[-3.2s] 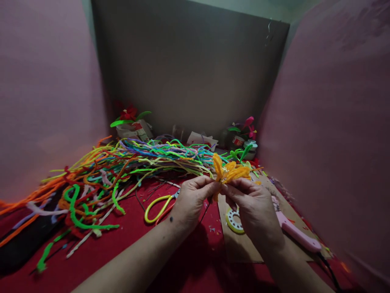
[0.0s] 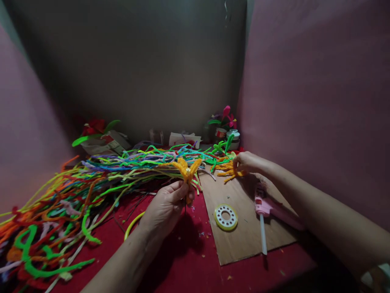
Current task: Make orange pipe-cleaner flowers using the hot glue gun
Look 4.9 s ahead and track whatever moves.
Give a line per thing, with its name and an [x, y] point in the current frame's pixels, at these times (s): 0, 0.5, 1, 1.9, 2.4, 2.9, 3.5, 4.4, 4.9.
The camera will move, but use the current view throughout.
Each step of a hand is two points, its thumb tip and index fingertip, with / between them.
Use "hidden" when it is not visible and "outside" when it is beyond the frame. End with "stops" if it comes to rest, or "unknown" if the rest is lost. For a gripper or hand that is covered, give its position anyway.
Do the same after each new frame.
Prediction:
orange pipe-cleaner flower: [188, 171] [187, 172] [203, 183] [197, 179] [188, 173] [175, 167] [172, 166] [175, 168] [176, 167]
orange pipe-cleaner petal: [227, 166] [222, 167] [215, 182] [219, 191] [204, 176] [190, 171] [181, 170] [183, 174] [183, 173]
pink hot glue gun: [272, 209] [272, 209] [272, 209] [269, 208] [268, 207] [276, 192] [224, 186] [221, 188] [217, 190]
left hand: [190, 183]/[191, 191] [190, 184]/[193, 184] [205, 197]/[211, 195] [200, 196]/[204, 204] [191, 186]/[196, 188] [182, 180]/[183, 184] [177, 178]/[178, 179] [180, 180]/[182, 180] [180, 180]/[183, 180]
right hand: [234, 168]/[233, 166] [231, 167]/[234, 172] [220, 181]/[222, 185] [223, 185]/[221, 191] [279, 215]/[274, 206] [267, 199]/[259, 183] [220, 197]/[215, 195] [217, 198]/[208, 180] unknown

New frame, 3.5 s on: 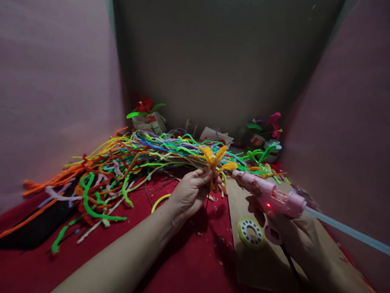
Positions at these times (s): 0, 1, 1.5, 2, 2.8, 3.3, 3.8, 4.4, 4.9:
orange pipe-cleaner flower: [213, 159] [216, 162] [218, 162] [218, 162] [219, 163] [217, 161] [218, 162] [222, 163] [229, 168]
orange pipe-cleaner petal: [229, 167] [231, 170] [232, 170] [233, 171] [233, 171] [233, 171] [235, 169] [242, 173] [257, 179]
pink hot glue gun: [272, 199] [271, 201] [270, 202] [270, 203] [269, 204] [272, 205] [297, 219] [315, 230] [322, 240]
left hand: [215, 173]/[216, 173] [219, 176]/[220, 176] [220, 175]/[220, 177] [219, 176]/[221, 177] [220, 177]/[221, 177] [220, 174]/[220, 178] [221, 176]/[221, 177] [226, 179]/[224, 180] [234, 186]/[234, 188]
right hand: [262, 209]/[251, 205] [258, 210]/[246, 186] unknown

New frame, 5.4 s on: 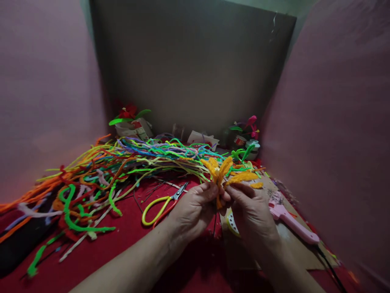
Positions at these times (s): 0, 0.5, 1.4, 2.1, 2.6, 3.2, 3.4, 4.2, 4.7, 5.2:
orange pipe-cleaner flower: [218, 172] [221, 172] [224, 176] [228, 192] [229, 189] [241, 193] [229, 203] [226, 200] [226, 198] [228, 182]
orange pipe-cleaner petal: [243, 177] [240, 179] [241, 178] [245, 208] [246, 201] [263, 208] [247, 217] [244, 213] [245, 209] [249, 180]
left hand: [219, 186]/[224, 192] [220, 187]/[224, 188] [222, 191]/[219, 200] [231, 210]/[231, 204] [229, 207]/[228, 202] [215, 190]/[217, 178] [217, 173]/[221, 180] [227, 182]/[222, 195] [222, 179]/[220, 192] [212, 177]/[207, 162]
right hand: [229, 187]/[230, 190] [225, 187]/[224, 190] [220, 189]/[223, 188] [229, 203]/[226, 200] [229, 203]/[226, 202] [236, 204]/[227, 208] [226, 214]/[219, 206] [221, 215]/[216, 208] [221, 211]/[213, 211] [228, 200]/[218, 202]

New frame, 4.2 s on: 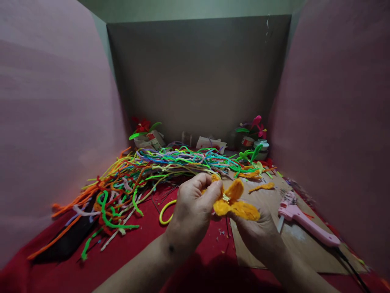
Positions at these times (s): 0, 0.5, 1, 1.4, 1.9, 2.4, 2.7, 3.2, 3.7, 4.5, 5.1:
orange pipe-cleaner flower: [227, 199] [226, 197] [227, 183] [226, 186] [228, 191] [232, 188] [230, 191] [227, 187] [225, 185] [225, 187] [236, 202]
orange pipe-cleaner petal: [245, 211] [245, 207] [246, 180] [241, 182] [244, 196] [250, 182] [244, 181] hidden hidden hidden hidden
left hand: [225, 183]/[222, 194] [220, 180]/[220, 192] [210, 179]/[206, 166] [221, 189]/[223, 190] [222, 193]/[228, 199] [225, 206]/[225, 189] [220, 192]/[225, 195] [224, 194]/[227, 194] [227, 197]/[228, 198] [223, 196]/[222, 200] [229, 211]/[227, 188]
right hand: [224, 212]/[218, 206] [224, 209]/[216, 209] [227, 199]/[220, 201] [224, 203]/[219, 207] [223, 207]/[221, 211] [232, 203]/[228, 214] [233, 207]/[223, 209] [230, 209]/[224, 201] [229, 197]/[226, 201] [227, 200]/[223, 203] [235, 215]/[226, 228]

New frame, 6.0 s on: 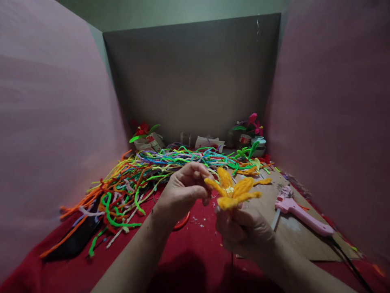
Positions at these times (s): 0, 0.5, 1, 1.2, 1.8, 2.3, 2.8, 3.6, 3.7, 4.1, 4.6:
orange pipe-cleaner flower: [230, 192] [220, 189] [222, 192] [224, 194] [203, 167] [201, 167] [194, 166] [190, 166] [192, 166] [201, 172] [202, 172]
yellow tape roll with white core: hidden hidden hidden hidden [245, 218] [245, 213] [218, 186] [223, 204] [223, 204] [225, 202] [225, 201]
left hand: [213, 196]/[210, 183] [220, 210]/[220, 208] [230, 217]/[232, 211] [234, 212]/[234, 206] [212, 186]/[217, 187] [206, 178]/[206, 180] [197, 179]/[200, 177] [196, 178]/[198, 177] [196, 178]/[198, 177] [205, 184]/[211, 178] [207, 186]/[211, 183]
right hand: [236, 211]/[228, 223] [227, 205]/[222, 212] [230, 209]/[217, 205] [227, 213]/[215, 198] [230, 199]/[230, 191] [244, 218]/[233, 198] [219, 190]/[216, 166] [219, 198]/[212, 199] [220, 197]/[213, 198] [219, 193]/[213, 194] [218, 192]/[211, 192]

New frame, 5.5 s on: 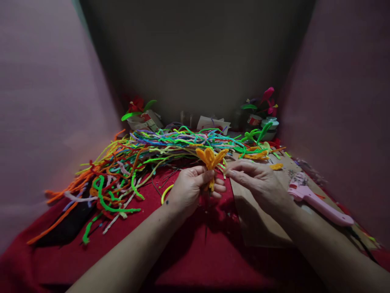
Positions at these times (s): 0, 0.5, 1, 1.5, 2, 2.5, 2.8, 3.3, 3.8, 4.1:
orange pipe-cleaner flower: [211, 160] [222, 167] [225, 166] [223, 164] [233, 169] [232, 163] [232, 162] [227, 160] [228, 161] [230, 162]
left hand: [217, 172]/[219, 177] [225, 181]/[223, 184] [225, 177]/[220, 185] [223, 176]/[219, 182] [228, 181]/[225, 190] [223, 184]/[225, 172] [219, 178]/[224, 176] [226, 176]/[223, 179] stops
right hand: [231, 173]/[229, 178] [224, 176]/[225, 185] [223, 177]/[220, 174] [222, 178]/[218, 173] [226, 183]/[219, 172] [225, 174]/[223, 173] stops

